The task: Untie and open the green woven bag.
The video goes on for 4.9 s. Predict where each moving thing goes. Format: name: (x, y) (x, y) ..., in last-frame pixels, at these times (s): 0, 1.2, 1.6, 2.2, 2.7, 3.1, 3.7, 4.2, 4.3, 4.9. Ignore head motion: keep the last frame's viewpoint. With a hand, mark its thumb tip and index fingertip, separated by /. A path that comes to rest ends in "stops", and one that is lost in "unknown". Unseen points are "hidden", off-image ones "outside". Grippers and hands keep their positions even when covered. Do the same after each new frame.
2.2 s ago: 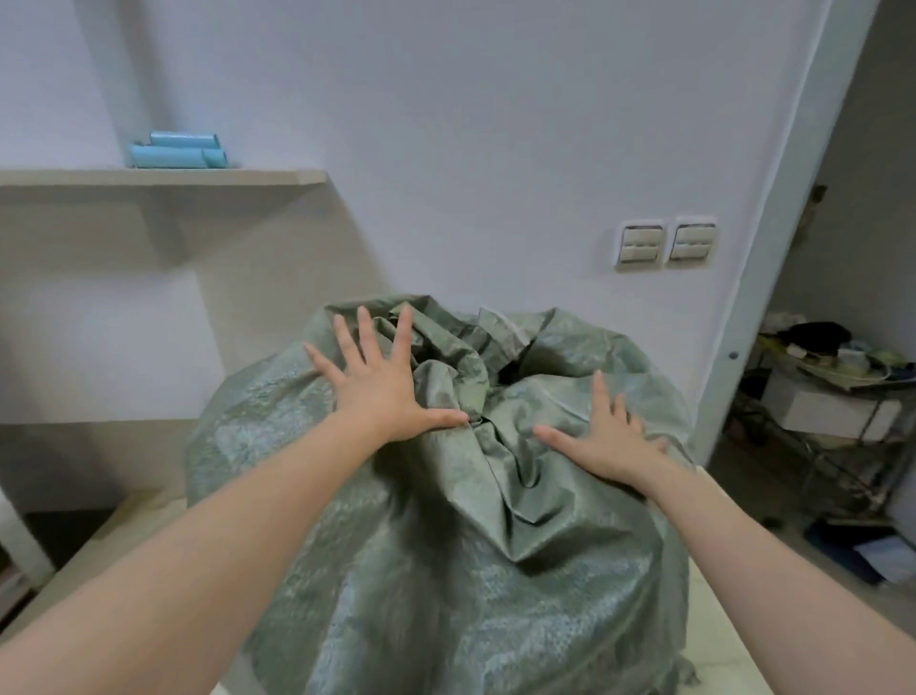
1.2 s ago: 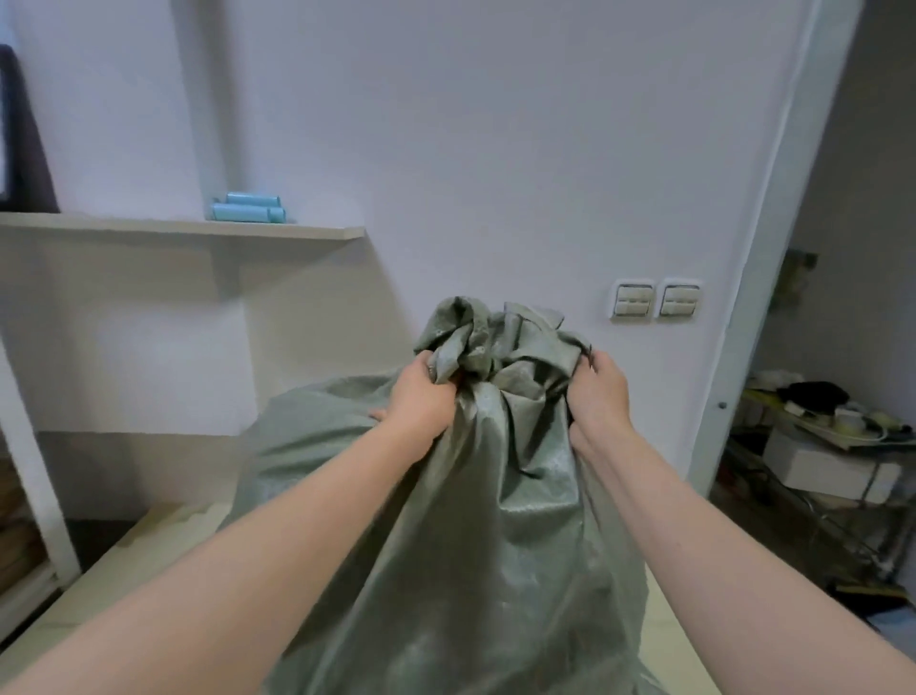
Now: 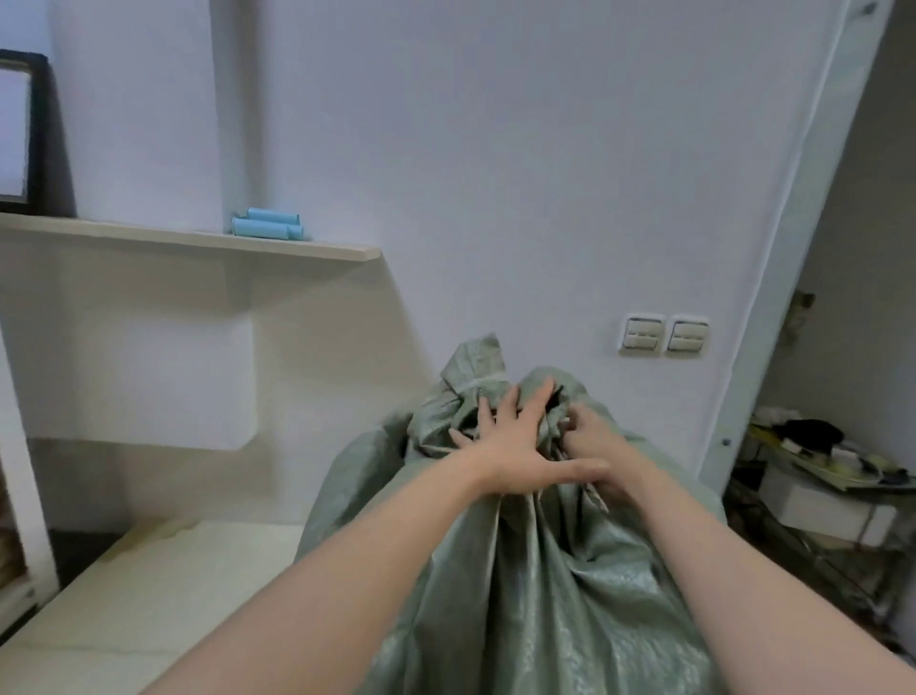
green woven bag: (515, 542) (518, 553) (500, 441) (423, 515) (389, 562) (329, 593) (218, 653) (185, 666) (183, 658) outside
left hand: (599, 464)/(549, 379) (534, 399)/(534, 403) (492, 264)/(487, 263) (228, 455)/(234, 453) (258, 503)/(180, 452) (261, 488)/(220, 456) (306, 414)/(303, 385) (221, 473)/(229, 458) (194, 495)/(208, 472) outside
right hand: (548, 437)/(529, 416) (694, 393)/(664, 414) (542, 161)/(530, 206) (289, 432)/(287, 458) (257, 524)/(257, 455) (462, 417)/(550, 337) (312, 424)/(317, 446) (280, 410)/(266, 394) (332, 397)/(342, 374) (165, 495)/(237, 451)

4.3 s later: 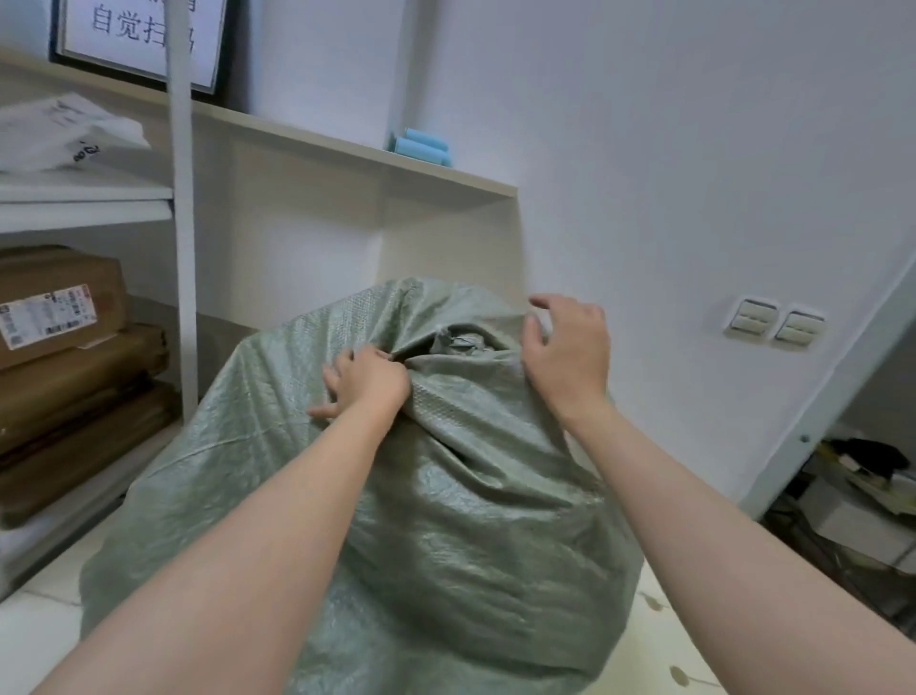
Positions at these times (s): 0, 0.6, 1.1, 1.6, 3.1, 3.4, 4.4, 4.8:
green woven bag: (401, 487) (361, 521) (283, 505) (270, 510) (539, 544) (531, 521) (559, 502) (588, 438)
left hand: (382, 374)/(386, 358) (228, 422)/(229, 410) (164, 442)/(154, 444) (220, 444)/(250, 473) (450, 354)/(427, 341) (482, 361)/(439, 351) (536, 356)/(493, 372) (601, 300)/(592, 313)
right hand: (531, 311)/(533, 294) (387, 364)/(421, 345) (216, 362)/(262, 339) (273, 369)/(272, 390) (471, 393)/(473, 412) (503, 395)/(493, 385) (612, 384)/(622, 403) (693, 314)/(680, 325)

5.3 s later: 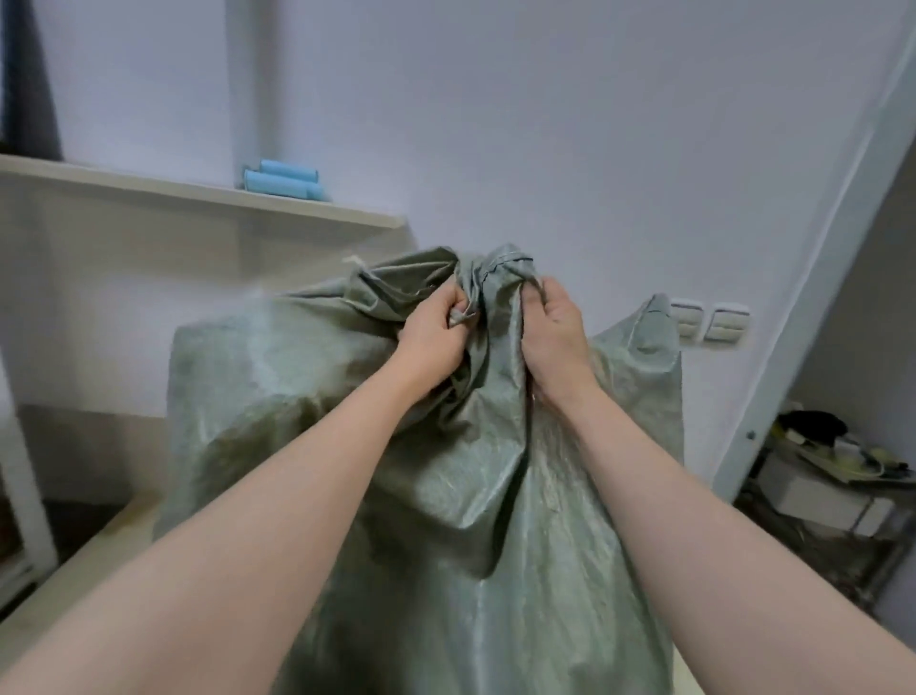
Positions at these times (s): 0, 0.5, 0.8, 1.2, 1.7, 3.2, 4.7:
green woven bag: (444, 480) (461, 537) (486, 543) (466, 533) (433, 538) (338, 615) (519, 572)
left hand: (464, 320)/(459, 319) (476, 397)/(492, 320) (561, 419)/(508, 391) (450, 414)/(448, 368) (374, 419)/(389, 395) (233, 471)/(256, 454) (576, 457)/(534, 392)
right hand: (523, 283)/(510, 302) (486, 409)/(485, 419) (589, 438)/(623, 392) (585, 448)/(659, 421) (561, 382)/(556, 399) (462, 398)/(476, 410) (540, 480)/(532, 432)

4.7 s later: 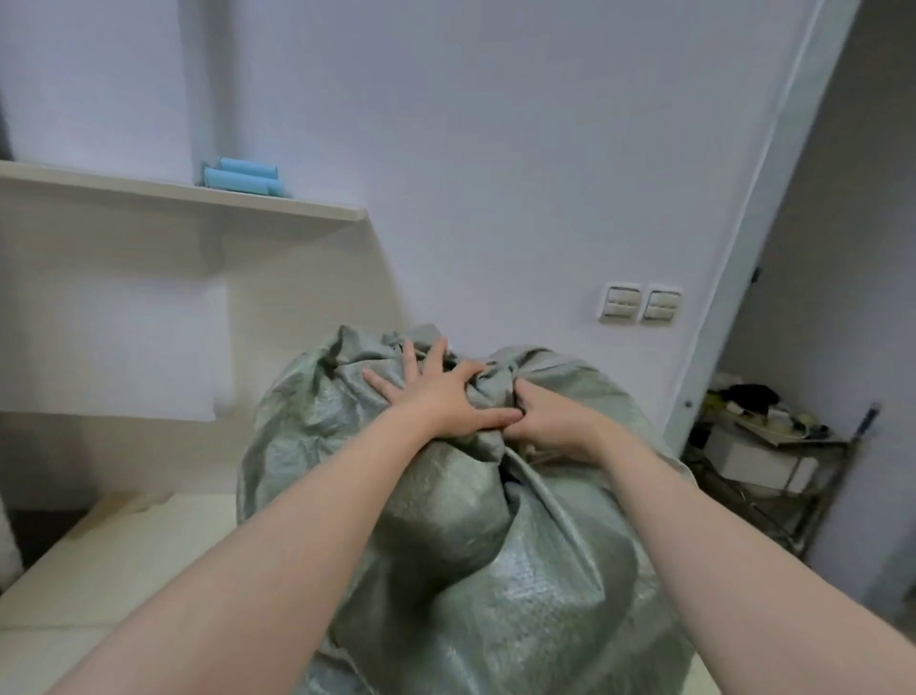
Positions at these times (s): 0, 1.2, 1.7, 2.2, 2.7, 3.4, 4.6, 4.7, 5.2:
green woven bag: (472, 516) (460, 511) (446, 426) (432, 474) (415, 502) (445, 495) (430, 454) (424, 469) (423, 493)
left hand: (517, 413)/(483, 363) (429, 363)/(425, 372) (389, 219)/(375, 220) (373, 326)/(370, 321) (470, 383)/(419, 296) (447, 411)/(427, 399) (437, 336)/(427, 311) (449, 355)/(423, 322) (416, 390)/(407, 345)
right hand: (488, 436)/(481, 397) (562, 369)/(552, 384) (497, 221)/(478, 236) (429, 306)/(447, 290) (412, 379)/(425, 358) (439, 411)/(468, 346) (439, 333)/(459, 320) (447, 358)/(458, 344) (445, 378)/(481, 321)

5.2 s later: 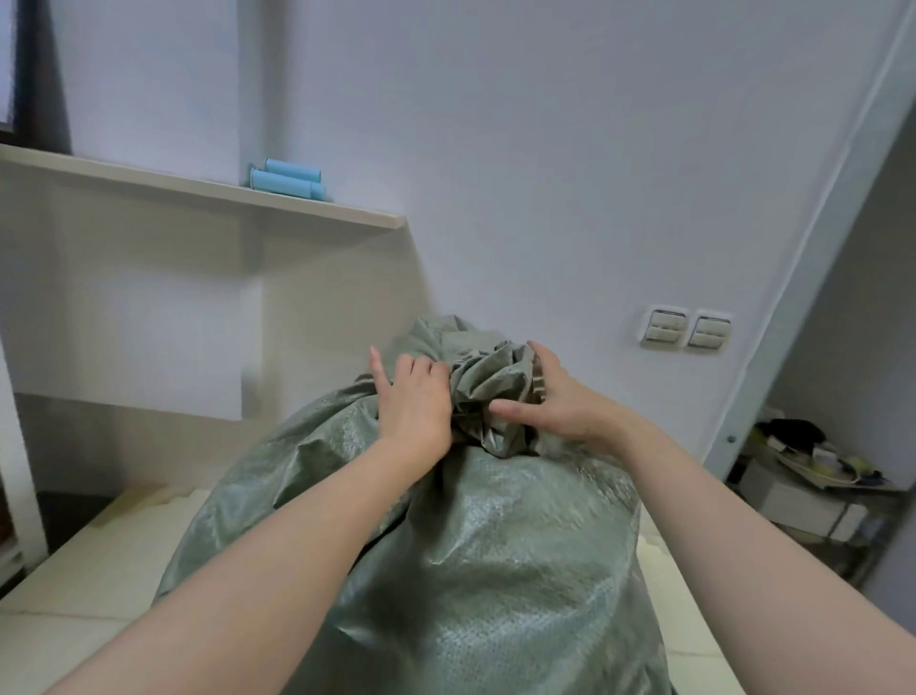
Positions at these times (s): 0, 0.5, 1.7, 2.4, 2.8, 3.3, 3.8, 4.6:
green woven bag: (451, 523) (450, 513) (454, 444) (428, 528) (427, 560) (426, 546) (432, 542) (469, 450)
left hand: (449, 411)/(442, 362) (479, 430)/(452, 372) (448, 282)/(449, 245) (468, 413)/(436, 384) (430, 450)/(330, 380) (459, 441)/(454, 401) (422, 409)/(433, 402) (434, 271)/(427, 258)
right hand: (484, 403)/(522, 342) (500, 401)/(557, 382) (506, 280)/(520, 262) (487, 431)/(514, 373) (539, 416)/(557, 437) (424, 392)/(504, 366) (482, 423)/(484, 387) (535, 273)/(505, 245)

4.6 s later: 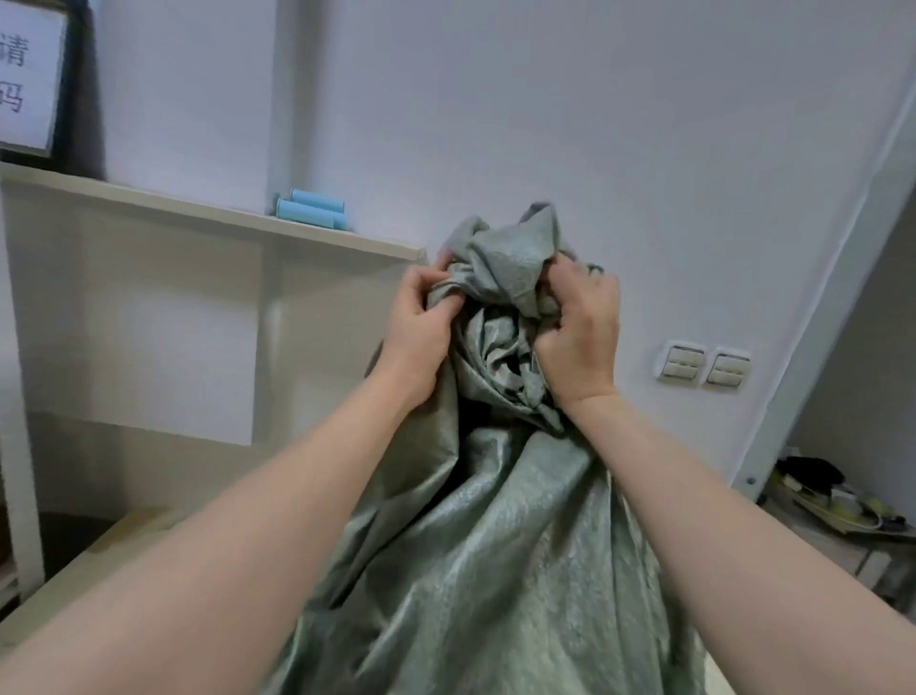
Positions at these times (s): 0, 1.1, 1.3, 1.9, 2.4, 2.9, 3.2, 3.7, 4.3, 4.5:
green woven bag: (494, 494) (431, 596) (433, 587) (465, 577) (417, 617) (428, 629) (416, 613) (429, 612) (451, 529) (444, 567)
left hand: (463, 308)/(457, 296) (519, 473)/(505, 445) (498, 495)/(482, 432) (467, 411)/(460, 383) (528, 656)/(522, 475) (482, 493)/(487, 428) (525, 520)/(508, 466) (471, 636)/(464, 454) (489, 497)/(456, 356) (482, 511)/(444, 376)
right hand: (564, 313)/(536, 285) (522, 399)/(551, 416) (471, 448)/(553, 409) (524, 494)/(511, 462) (520, 493)/(524, 479) (539, 502)/(563, 448) (481, 444)/(552, 431) (525, 482)/(563, 418) (569, 391)/(614, 334) (572, 426)/(625, 391)

